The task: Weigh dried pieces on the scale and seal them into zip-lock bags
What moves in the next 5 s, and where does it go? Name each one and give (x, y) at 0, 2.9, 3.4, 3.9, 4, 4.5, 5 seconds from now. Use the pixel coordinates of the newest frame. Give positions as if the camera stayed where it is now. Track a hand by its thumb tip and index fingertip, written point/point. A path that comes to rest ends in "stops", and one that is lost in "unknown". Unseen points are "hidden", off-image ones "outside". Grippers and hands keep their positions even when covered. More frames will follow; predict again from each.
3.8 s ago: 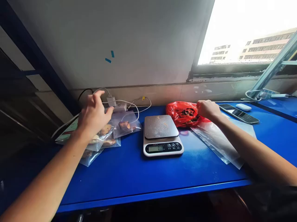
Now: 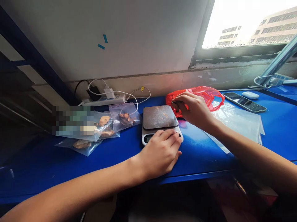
bunch of brown dried peel pieces: (180, 107) (163, 117) stops
curved brown dried peel piece: hidden hidden (201, 92) (177, 109) (167, 120) (162, 120) (148, 113)
left hand: (181, 153)/(183, 141) (168, 150)/(170, 149) (146, 116)/(149, 118) (159, 128)/(160, 116) (163, 133)/(161, 115) (160, 127)/(156, 121) (150, 112)/(147, 110)

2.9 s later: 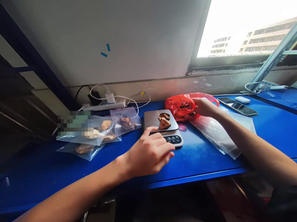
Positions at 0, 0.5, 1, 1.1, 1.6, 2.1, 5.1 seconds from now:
curved brown dried peel piece: hidden (198, 97) (177, 113) (168, 123) (164, 124) (150, 117) (154, 121)
left hand: (171, 153)/(173, 151) (149, 120)/(152, 122) (162, 131)/(162, 120) (166, 136)/(163, 119) (163, 130)/(159, 125) (152, 116)/(149, 115) (146, 120)/(146, 116)

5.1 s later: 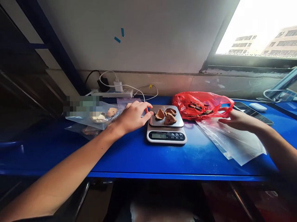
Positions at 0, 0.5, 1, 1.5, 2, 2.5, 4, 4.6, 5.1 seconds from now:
clear zip-lock bag: hidden hidden (225, 153) (188, 180) (182, 176) (177, 176) (171, 182) (169, 174) (166, 173)
left hand: (151, 113)/(152, 109) (152, 112)/(153, 106) (163, 120)/(166, 120) (171, 143)/(165, 148) (171, 140)/(163, 145) (150, 112)/(155, 117) (164, 175)/(161, 184) (152, 119)/(156, 119) (154, 105)/(157, 106)
right hand: (216, 115)/(212, 114) (230, 114)/(225, 111) (204, 118)/(201, 108) (171, 137)/(173, 140) (174, 133)/(176, 134) (180, 152)/(179, 161) (187, 163)/(183, 167) (185, 158)/(183, 167) (184, 157)/(182, 165)

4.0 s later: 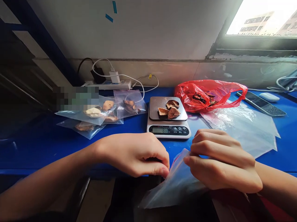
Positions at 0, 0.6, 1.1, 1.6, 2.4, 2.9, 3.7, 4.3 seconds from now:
clear zip-lock bag: (174, 184) (172, 175) (169, 173) (161, 202) (155, 201) (169, 194) (169, 168) (165, 171)
left hand: (166, 175)/(162, 185) (152, 111)/(156, 112) (154, 96)/(158, 97) (166, 174)/(159, 176) (169, 177)/(167, 181) (179, 189)/(161, 188) (167, 148)/(161, 154) (174, 146)/(158, 153)
right hand: (193, 162)/(188, 167) (190, 157)/(189, 167) (189, 155)/(187, 165) (169, 201)/(166, 192) outside (198, 183)/(199, 197) (183, 151)/(195, 163) (182, 158)/(181, 156)

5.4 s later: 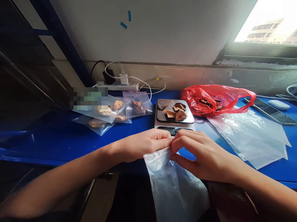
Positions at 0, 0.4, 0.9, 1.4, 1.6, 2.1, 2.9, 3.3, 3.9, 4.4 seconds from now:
clear zip-lock bag: (175, 185) (164, 177) (162, 170) (178, 175) (177, 184) (163, 128) (149, 122) (151, 124) (149, 122) (148, 122)
left hand: (187, 145)/(167, 149) (183, 150)/(171, 158) (172, 144)/(160, 148) (169, 158)/(171, 149) (166, 164)/(170, 156) (171, 112)/(168, 89) (169, 143)/(177, 106) (168, 142)/(180, 111) (164, 138)/(178, 110) (164, 138)/(177, 110)
right hand: (172, 155)/(174, 154) (169, 154)/(175, 157) (172, 164)/(180, 169) (174, 147)/(172, 150) (171, 155)/(172, 158) (191, 125)/(190, 125) (168, 124)/(172, 121) (171, 136)/(175, 132) (169, 127)/(175, 133) (166, 128)/(174, 126)

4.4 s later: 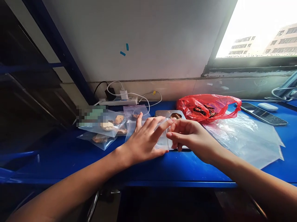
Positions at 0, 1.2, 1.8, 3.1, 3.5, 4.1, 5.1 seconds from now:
clear zip-lock bag: (148, 134) (148, 124) (148, 125) (145, 124) (147, 126) (152, 131) (153, 133)
bunch of brown dried peel pieces: (176, 117) (176, 117) (179, 118) (163, 131) (166, 130) (164, 133) (166, 135)
curved brown dried peel piece: (168, 125) (168, 125) (168, 125) (163, 131) (166, 130) (164, 133) hidden
left hand: (164, 148)/(173, 121) (158, 134)/(161, 105) (156, 134)/(159, 105) (155, 130)/(154, 99) (156, 131)/(156, 105) (164, 141)/(166, 110) (167, 143)/(168, 112)
right hand: (164, 138)/(172, 135) (175, 129)/(172, 115) (177, 119)/(177, 116) (168, 133)/(163, 122) (167, 130)/(162, 126) (170, 132)/(158, 128) (167, 124)/(170, 122)

